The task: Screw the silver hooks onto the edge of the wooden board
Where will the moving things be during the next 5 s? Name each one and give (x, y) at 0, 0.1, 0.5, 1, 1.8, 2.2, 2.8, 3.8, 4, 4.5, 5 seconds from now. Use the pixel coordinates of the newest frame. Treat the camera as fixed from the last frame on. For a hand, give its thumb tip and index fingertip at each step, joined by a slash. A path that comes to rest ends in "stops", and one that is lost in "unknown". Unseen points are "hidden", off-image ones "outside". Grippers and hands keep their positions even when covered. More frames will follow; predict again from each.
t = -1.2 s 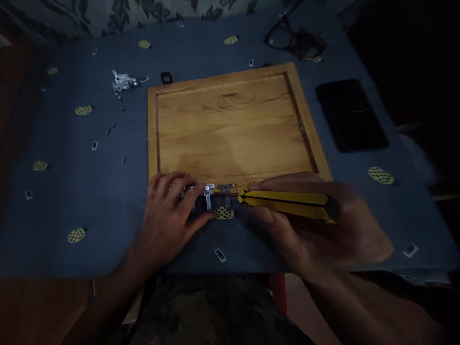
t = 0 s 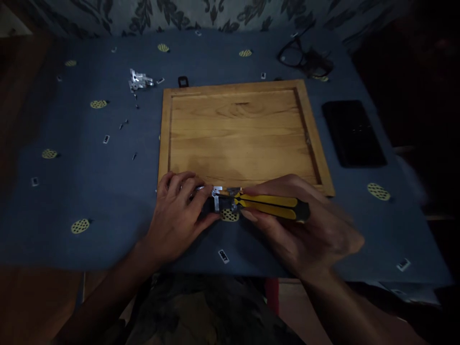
yellow and black screwdriver: (262, 203) (262, 205) (259, 214) (307, 187) (236, 138) stops
left hand: (217, 206)/(213, 188) (217, 207)/(214, 188) (216, 207)/(215, 190) (216, 208)/(214, 189) (162, 186)/(163, 180) (177, 197)/(181, 189) (239, 219)/(238, 188) (230, 207)/(231, 187) (236, 207)/(237, 185) (236, 209)/(240, 193) (238, 211)/(242, 189)
right hand: (238, 203)/(241, 197) (238, 201)/(239, 198) (232, 208)/(236, 205) (292, 193)/(293, 184) (264, 152)/(262, 149) (230, 209)/(232, 205) (237, 209)/(238, 218) (259, 183)/(251, 175) (244, 175)/(237, 181) (242, 193)/(241, 193) (249, 199)/(246, 194)

